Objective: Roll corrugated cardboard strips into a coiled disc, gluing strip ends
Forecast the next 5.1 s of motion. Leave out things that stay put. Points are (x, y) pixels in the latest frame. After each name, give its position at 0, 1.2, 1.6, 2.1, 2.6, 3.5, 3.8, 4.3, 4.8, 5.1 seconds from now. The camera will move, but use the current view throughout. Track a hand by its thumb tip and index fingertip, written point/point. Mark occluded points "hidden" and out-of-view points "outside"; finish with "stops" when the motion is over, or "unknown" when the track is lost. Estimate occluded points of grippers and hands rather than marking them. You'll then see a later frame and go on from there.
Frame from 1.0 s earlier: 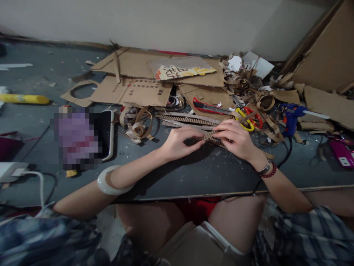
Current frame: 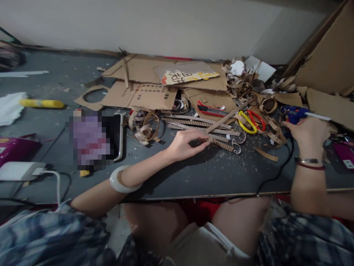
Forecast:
blue hot glue gun: (296, 114) (238, 117) (237, 118) (238, 118) (341, 103) (293, 115) stops
long corrugated cardboard strip: (226, 118) (226, 118) (226, 118) (226, 118) (226, 118) (226, 118) (234, 114) (234, 114) (230, 119) (230, 123)
right hand: (280, 122)/(298, 126) (237, 130)/(242, 116) (238, 130)/(242, 117) (238, 129)/(243, 117) (311, 116)/(335, 106) (268, 124)/(266, 124) (214, 132)/(208, 130) (221, 132)/(210, 129) (222, 139)/(210, 135) (221, 139)/(209, 136)

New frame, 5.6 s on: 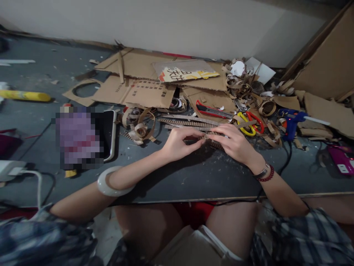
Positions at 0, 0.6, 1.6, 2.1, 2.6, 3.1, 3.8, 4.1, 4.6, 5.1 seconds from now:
coiled corrugated cardboard disc: (196, 139) (198, 140) (202, 139) (203, 139) (205, 140) (206, 141) (207, 146) (205, 148) (206, 153) (206, 154)
long corrugated cardboard strip: (235, 128) (238, 129) (240, 132) (242, 132) (241, 132) (243, 132) (245, 134) stops
left hand: (205, 141)/(205, 138) (205, 141)/(206, 137) (205, 140)/(206, 137) (206, 139)/(206, 137) (206, 139)/(206, 137) (206, 139)/(206, 136) (207, 141)/(206, 134) (207, 142)/(204, 136) (209, 147)/(205, 140) (209, 149)/(205, 141)
right hand: (221, 140)/(207, 138) (224, 138)/(210, 133) (219, 141)/(208, 137) (219, 140)/(208, 138) (219, 141)/(208, 139) (219, 140)/(207, 138) (219, 140)/(208, 136) (216, 142)/(208, 136) (212, 144)/(209, 141) (212, 145)/(209, 144)

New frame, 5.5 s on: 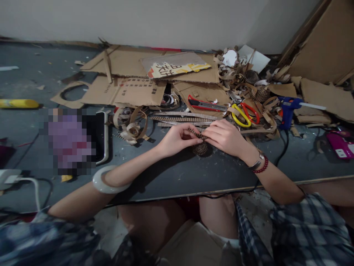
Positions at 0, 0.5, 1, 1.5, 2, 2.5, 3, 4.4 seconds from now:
long corrugated cardboard strip: (242, 132) (242, 130) (226, 130) (222, 129) (222, 130) (222, 130) (242, 129) (247, 132)
right hand: (206, 138)/(203, 135) (208, 137)/(203, 133) (230, 114)/(227, 110) (220, 119)/(217, 120) (220, 119)/(217, 120) (225, 118)/(215, 115) (206, 137)/(204, 136) (214, 129)/(213, 131)

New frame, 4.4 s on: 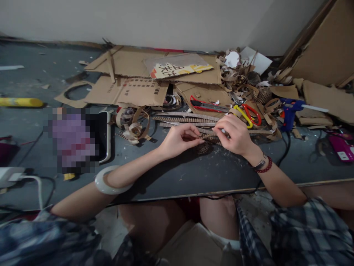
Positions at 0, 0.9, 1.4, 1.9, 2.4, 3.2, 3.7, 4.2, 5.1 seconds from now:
coiled corrugated cardboard disc: (202, 147) (203, 147) (203, 147) (204, 148) (203, 148) (204, 143) (204, 137) (202, 134) (203, 137)
left hand: (203, 143)/(197, 136) (204, 143)/(197, 138) (203, 143)/(197, 138) (205, 145)/(199, 139) (204, 144)/(198, 139) (197, 151)/(202, 149) (204, 148)/(202, 134) (202, 136)/(203, 123) (201, 138)/(206, 127)
right hand: (216, 130)/(215, 132) (221, 123)/(222, 126) (220, 129)/(206, 120) (208, 139)/(206, 141) (210, 139)/(203, 127) (210, 144)/(214, 147) (210, 142)/(218, 145) (210, 142)/(209, 139) (208, 145)/(203, 129)

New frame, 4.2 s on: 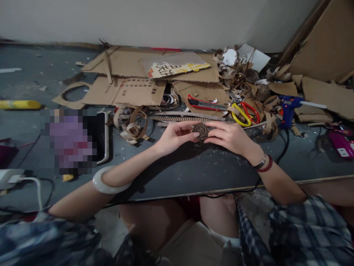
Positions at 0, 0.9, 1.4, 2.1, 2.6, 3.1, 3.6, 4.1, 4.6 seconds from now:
coiled corrugated cardboard disc: (200, 133) (201, 135) (200, 133) (202, 134) (199, 129) (200, 130) (194, 123) (199, 135) (203, 131)
long corrugated cardboard strip: (249, 128) (247, 127) (246, 126) (247, 126) (250, 131) (250, 132) (246, 121) (248, 120) (250, 124)
left hand: (200, 135)/(201, 122) (199, 137)/(204, 126) (204, 139)/(203, 134) (203, 143)/(203, 134) (202, 138)/(201, 134) (202, 139)/(202, 133) (198, 131)/(197, 128) (203, 144)/(202, 141) (190, 119)/(197, 126)
right hand: (208, 141)/(208, 138) (206, 144)/(201, 128) (202, 143)/(207, 131) (206, 140)/(203, 127) (209, 133)/(204, 128) (213, 127)/(210, 129) (209, 133)/(204, 124) (210, 138)/(205, 127) (209, 139)/(206, 124)

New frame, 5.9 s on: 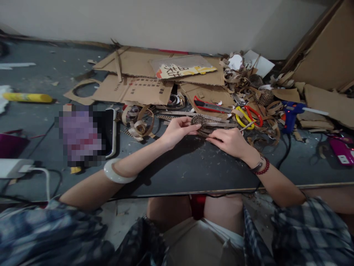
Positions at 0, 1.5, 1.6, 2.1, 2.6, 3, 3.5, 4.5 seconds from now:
coiled corrugated cardboard disc: (198, 122) (204, 140) (204, 140) (202, 133) (205, 135) (201, 131) (205, 135) (203, 137)
long corrugated cardboard strip: (224, 126) (217, 141) (217, 143) (216, 141) (218, 140) (215, 138) (218, 140) (217, 143)
left hand: (203, 127)/(200, 124) (205, 150)/(207, 143) (205, 151)/(208, 142) (207, 144)/(206, 134) (207, 146)/(207, 138) (207, 140)/(205, 131) (207, 147)/(209, 133) (208, 148)/(208, 136)
right hand: (209, 139)/(210, 139) (209, 146)/(205, 128) (209, 148)/(204, 130) (207, 145)/(208, 126) (208, 145)/(208, 130) (210, 140)/(207, 126) (209, 144)/(207, 130) (205, 151)/(208, 131)

